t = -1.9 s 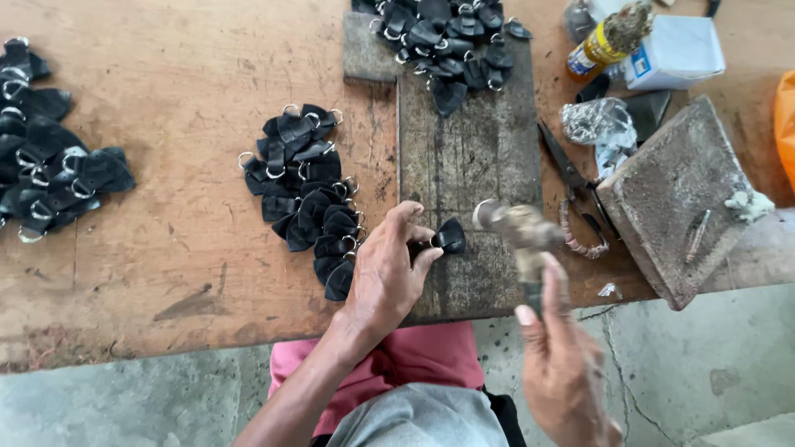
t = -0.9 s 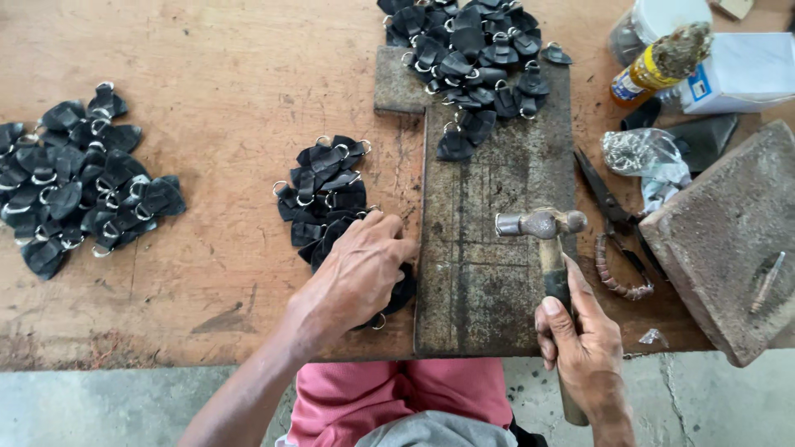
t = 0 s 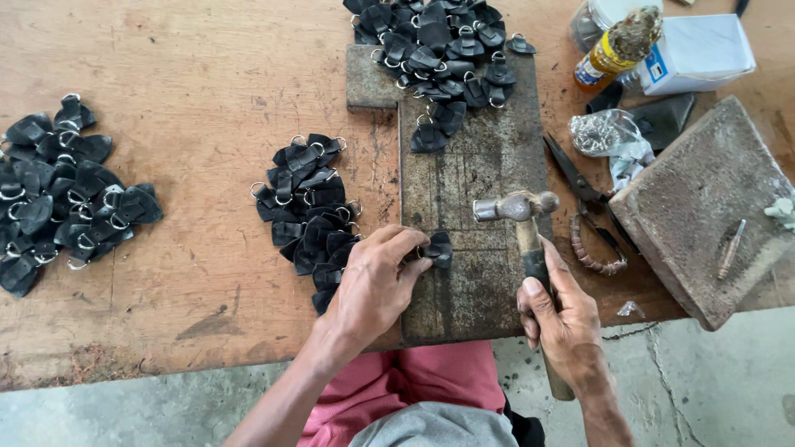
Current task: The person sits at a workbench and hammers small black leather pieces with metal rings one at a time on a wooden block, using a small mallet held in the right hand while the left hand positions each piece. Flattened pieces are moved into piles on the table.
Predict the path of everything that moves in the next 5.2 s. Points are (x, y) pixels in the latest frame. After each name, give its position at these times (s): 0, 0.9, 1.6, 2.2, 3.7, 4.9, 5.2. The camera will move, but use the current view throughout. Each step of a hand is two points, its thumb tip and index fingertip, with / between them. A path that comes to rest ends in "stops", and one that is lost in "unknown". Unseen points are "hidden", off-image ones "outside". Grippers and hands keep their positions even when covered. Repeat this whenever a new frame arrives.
ball-peen hammer with wooden handle: (532, 251) (718, 311) (476, 284) (527, 252) (569, 262) (720, 333) (486, 287)
black leather tab with metal ring: (436, 248) (437, 254) (437, 256) (451, 197) (450, 136) stops
left hand: (425, 257)/(425, 242) (425, 271)/(396, 209) (420, 265)/(400, 221) (423, 203)/(437, 188) (427, 281)/(429, 268) (430, 276)/(411, 238) (429, 280)/(411, 245)
right hand: (529, 285)/(537, 237) (655, 369)/(692, 311) (490, 331)/(497, 269) (524, 296)/(539, 247) (567, 303)/(576, 252) (659, 385)/(696, 320) (494, 340)/(504, 281)

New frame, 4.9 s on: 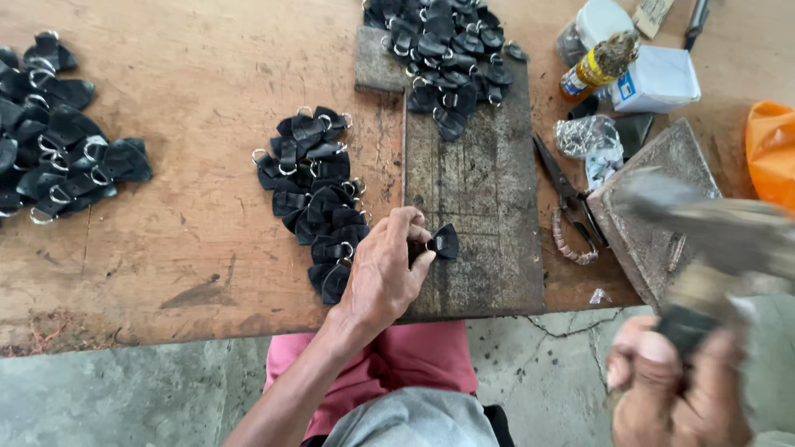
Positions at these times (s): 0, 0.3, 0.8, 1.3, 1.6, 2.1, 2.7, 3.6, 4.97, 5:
ball-peen hammer with wooden handle: (698, 296) (490, 263) (527, 232) (530, 230) (530, 231) (533, 233) (503, 262) (658, 307) (513, 254) (514, 255)
black leather tab with metal ring: (442, 242) (443, 243) (421, 138) (413, 135) (413, 135) (413, 135) (413, 135) (413, 135) hidden hidden
left hand: (430, 255)/(417, 215) (429, 258)/(417, 222) (407, 142)/(411, 133) (366, 198)/(368, 202) (436, 217)/(444, 213) (430, 250)/(442, 232) (432, 259)/(425, 215) (434, 258)/(416, 219) (385, 216)/(385, 215) (378, 233)/(378, 225)
right hand: (649, 341)/(676, 287) (494, 312)/(508, 256) (523, 266)/(531, 227) (528, 262)/(532, 225) (528, 261)/(531, 228) (531, 269)/(539, 229) (518, 309)/(529, 256) (608, 337)/(643, 296) (513, 290)/(520, 251) (513, 290)/(520, 251)

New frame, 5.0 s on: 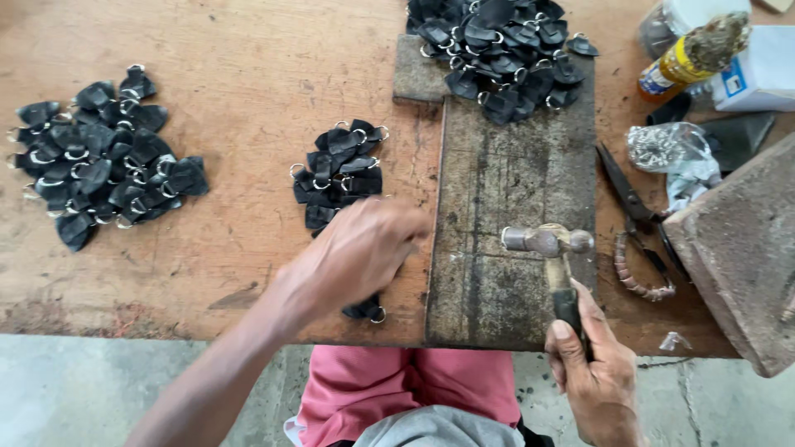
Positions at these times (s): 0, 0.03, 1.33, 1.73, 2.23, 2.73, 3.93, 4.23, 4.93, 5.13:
ball-peen hammer with wooden handle: (559, 283) (560, 283) outside (547, 281) outside (698, 343) (564, 273) (571, 272) stops
black leather tab with metal ring: hidden hidden (485, 262) (494, 260) (492, 261) (478, 274) (498, 191) (517, 108) stops
left hand: (411, 236)/(412, 234) (402, 254)/(403, 245) (470, 278)/(471, 248) (469, 274)/(470, 238) (480, 277)/(477, 229) (463, 283)/(453, 235) (487, 187)/(494, 196) (513, 131)/(520, 103) (365, 306)/(361, 283) (367, 308)/(361, 289)
right hand: (555, 325)/(569, 279) (556, 325)/(569, 279) (747, 413)/(745, 382) (560, 335)/(564, 305) outside (678, 416)/(733, 360) (560, 314)/(573, 272) (566, 314)/(580, 270) (572, 310)/(580, 264) (570, 310)/(578, 263)

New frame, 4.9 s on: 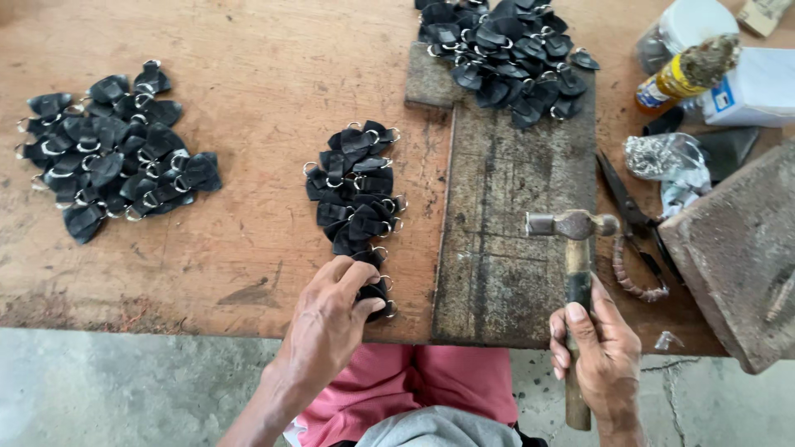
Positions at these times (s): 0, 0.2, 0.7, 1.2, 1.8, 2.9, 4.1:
ball-peen hammer with wooden handle: (578, 269) (577, 269) (575, 267) (575, 267) outside outside (581, 269)
black leather tab with metal ring: (366, 296) (366, 300) (478, 274) (492, 273) (491, 270) (492, 269) (500, 129)
left hand: (375, 303)/(372, 279) (378, 304)/(373, 286) (471, 266)/(454, 259) (475, 286)/(480, 268) (474, 285)/(464, 246) (477, 282)/(461, 244) (399, 259)/(421, 247)
right hand: (574, 308)/(581, 266) (573, 309)/(579, 265) (570, 307)/(578, 266) (573, 307)/(577, 266) (774, 435)/(769, 417) (670, 409)/(732, 378) (579, 309)/(585, 267)

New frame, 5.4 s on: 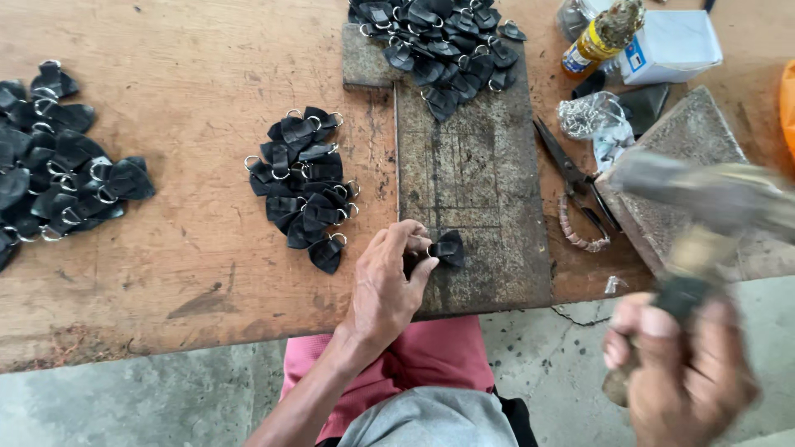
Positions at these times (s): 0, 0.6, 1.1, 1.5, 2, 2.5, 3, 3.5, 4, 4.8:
ball-peen hammer with wooden handle: (693, 263) (757, 309) (769, 319) (533, 260) (544, 237) (533, 234) (540, 232) (538, 229) (539, 229) (595, 267)
black leather tab with metal ring: (447, 248) (445, 242) (446, 246) (445, 245) (453, 214) hidden hidden hidden hidden hidden
black leather tab with metal ring: (325, 255) (325, 255) (325, 255) (325, 255) (325, 255) (325, 255) (325, 255) (334, 259) (429, 246) (444, 242)
left hand: (434, 263)/(420, 231) (436, 263)/(414, 229) (434, 262)/(412, 226) (433, 263)/(408, 225) (429, 229)/(441, 209) (449, 85)/(458, 74) (454, 133)/(465, 117) (330, 242)/(343, 242) (412, 242)/(413, 223) (429, 257)/(415, 220)
right hand: (641, 305)/(644, 278) (670, 366)/(676, 336) (684, 381)/(690, 335) (524, 325)/(548, 262) (535, 283)/(548, 243) (534, 274)/(536, 239) (538, 269)/(540, 233) (539, 268)/(538, 232) (539, 268)/(540, 231) (588, 320)/(613, 266)

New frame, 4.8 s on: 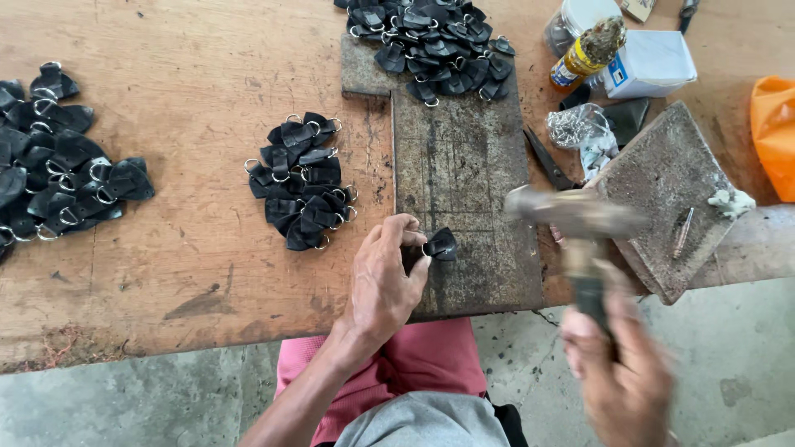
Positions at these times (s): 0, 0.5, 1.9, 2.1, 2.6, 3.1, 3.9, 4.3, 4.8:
ball-peen hammer with wooden handle: (584, 267) (553, 247) (521, 257) (526, 244) (514, 246) (521, 243) (525, 237) (528, 239) (584, 263)
black leather tab with metal ring: (440, 245) (442, 244) (445, 256) (458, 155) (496, 127) hidden hidden hidden hidden
black leather tab with metal ring: hidden hidden hidden hidden hidden hidden (381, 212) (428, 250) (435, 247)
left hand: (425, 259)/(412, 223) (426, 259)/(406, 226) (433, 270)/(436, 242) (427, 167)/(448, 135) (485, 129)/(488, 125) (420, 100)/(439, 97) (374, 211)/(383, 197) (414, 259)/(421, 235) (421, 262)/(411, 212)
right hand: (579, 318)/(601, 266) (559, 309)/(579, 253) (519, 295)/(531, 255) (518, 287)/(533, 252) (514, 280)/(517, 253) (521, 283)/(526, 248) (524, 274)/(527, 237) (525, 275)/(528, 237) (578, 320)/(597, 265)

